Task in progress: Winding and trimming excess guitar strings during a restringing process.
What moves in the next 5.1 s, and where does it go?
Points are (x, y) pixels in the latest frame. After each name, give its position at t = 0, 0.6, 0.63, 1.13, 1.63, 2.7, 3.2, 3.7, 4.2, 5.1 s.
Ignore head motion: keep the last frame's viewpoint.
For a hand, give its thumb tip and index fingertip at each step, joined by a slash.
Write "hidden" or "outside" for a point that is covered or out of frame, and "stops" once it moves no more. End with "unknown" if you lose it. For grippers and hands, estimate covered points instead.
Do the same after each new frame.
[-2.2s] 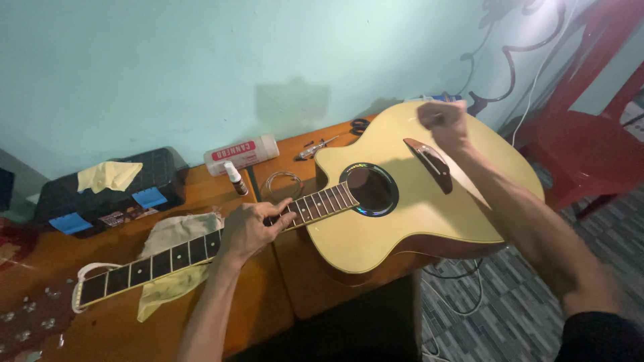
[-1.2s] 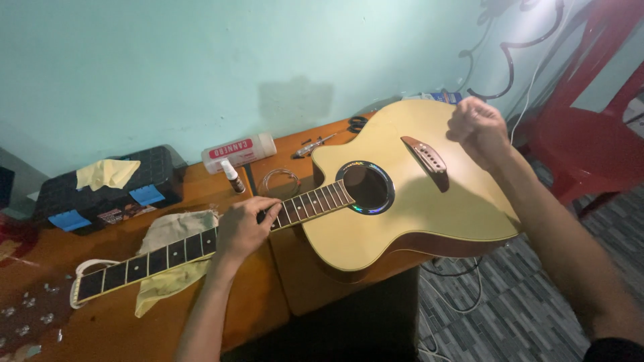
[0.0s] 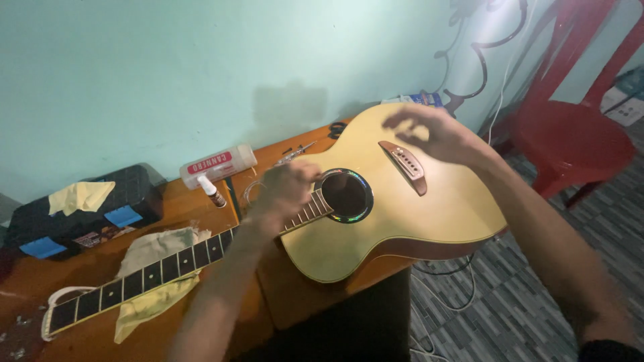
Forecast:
thin metal guitar string with green tag: (337, 172) (280, 188) (279, 188) (284, 187) (302, 150) (321, 203) (257, 208) (174, 265) (54, 348) (114, 291)
left hand: (312, 181)/(320, 179) (172, 230)/(175, 233) (173, 236)/(176, 233) (185, 243)/(195, 247) (187, 239)/(195, 247) unknown
right hand: (395, 136)/(382, 124) (405, 119)/(402, 124) (406, 115)/(403, 121) (370, 136)/(376, 143) (403, 57)/(397, 69) (375, 118)/(372, 125) (305, 159)/(301, 163) (267, 231)/(237, 207) (249, 292)/(234, 291) (254, 155)/(239, 162)

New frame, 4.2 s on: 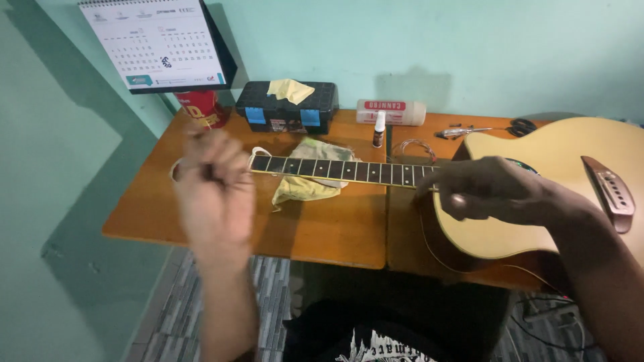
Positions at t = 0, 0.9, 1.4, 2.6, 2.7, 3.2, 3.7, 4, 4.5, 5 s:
thin metal guitar string with green tag: (312, 166) (364, 149) (424, 159) (478, 169) (475, 169) (477, 166) (431, 148) (360, 157) (235, 152) (203, 121)
left hand: (207, 139)/(196, 136) (322, 135)/(330, 132) (394, 198)/(383, 208) (477, 175)/(472, 167) (475, 170)/(469, 165) (483, 176)/(478, 158) (418, 156)/(400, 143) (365, 162)/(366, 128) (227, 168)/(235, 125) (203, 146)/(198, 95)
right hand: (454, 206)/(423, 203) (563, 81)/(531, 85) (549, 95)/(501, 125) (595, 127)/(555, 131) (588, 149)/(545, 122) (507, 140)/(492, 122) (497, 128)/(498, 138) (407, 146)/(392, 96) (274, 160)/(244, 130) (377, 80)/(355, 62)

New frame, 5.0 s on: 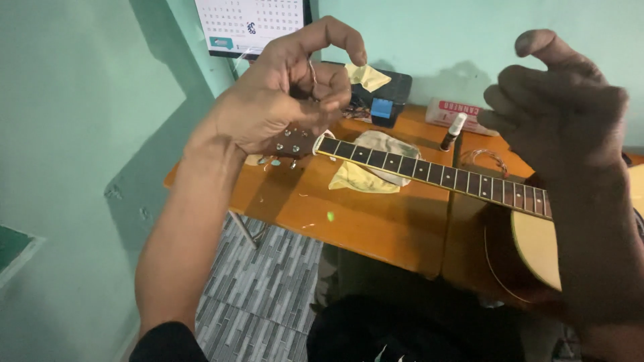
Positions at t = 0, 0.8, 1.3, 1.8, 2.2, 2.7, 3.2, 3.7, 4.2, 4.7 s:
thin metal guitar string with green tag: (337, 96) (347, 83) (305, 76) (304, 80) (311, 80) (217, 58) (210, 41) (267, 68) (245, 85) (263, 77)
left hand: (335, 122)/(357, 68) (339, 94)/(353, 40) (301, 90)/(299, 37) (298, 97)/(290, 45) (296, 97)/(290, 56) (204, 45)/outside (158, 42)/(169, 2) (252, 85)/(281, 14) (252, 90)/(259, 2) (257, 83)/outside
right hand: (537, 82)/(522, 57) (370, 69)/(371, 87) (447, 43)/(436, 53) (456, 40)/(450, 48) (468, 41)/(470, 52) (302, 46)/(298, 65) (321, 9)/(318, 20) outside/(383, 2) (351, 13)/(369, 5) (339, 25)/(353, 13)

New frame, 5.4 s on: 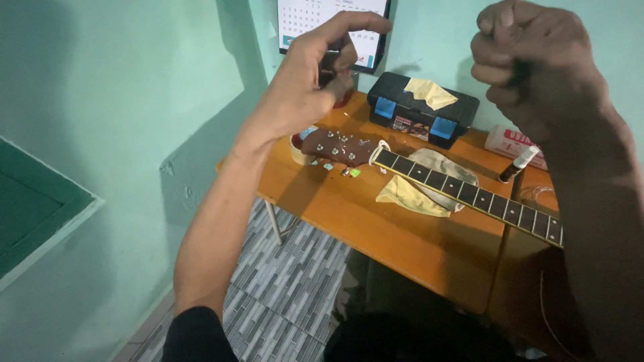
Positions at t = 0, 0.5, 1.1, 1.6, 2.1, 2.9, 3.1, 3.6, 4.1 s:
thin metal guitar string with green tag: (372, 70) (363, 77) (414, 81) (428, 79) (426, 83) (418, 69) (393, 65) (367, 60) (279, 66)
left hand: (339, 81)/(387, 33) (345, 77)/(395, 35) (373, 97)/(401, 84) (396, 102)/(387, 87) (400, 109)/(395, 93) (371, 109)/(357, 84) (346, 102)/(325, 89) (302, 58)/(289, 85) (243, 46)/(252, 55)
right hand: (491, 41)/(511, 46) (448, 81)/(459, 52) (461, 59)/(450, 85) (493, 48)/(502, 69) (438, 75)/(441, 73) (505, 5)/(506, 20) (497, 6)/(499, 13) (475, 19)/(474, 29) (453, 79)/(456, 75)

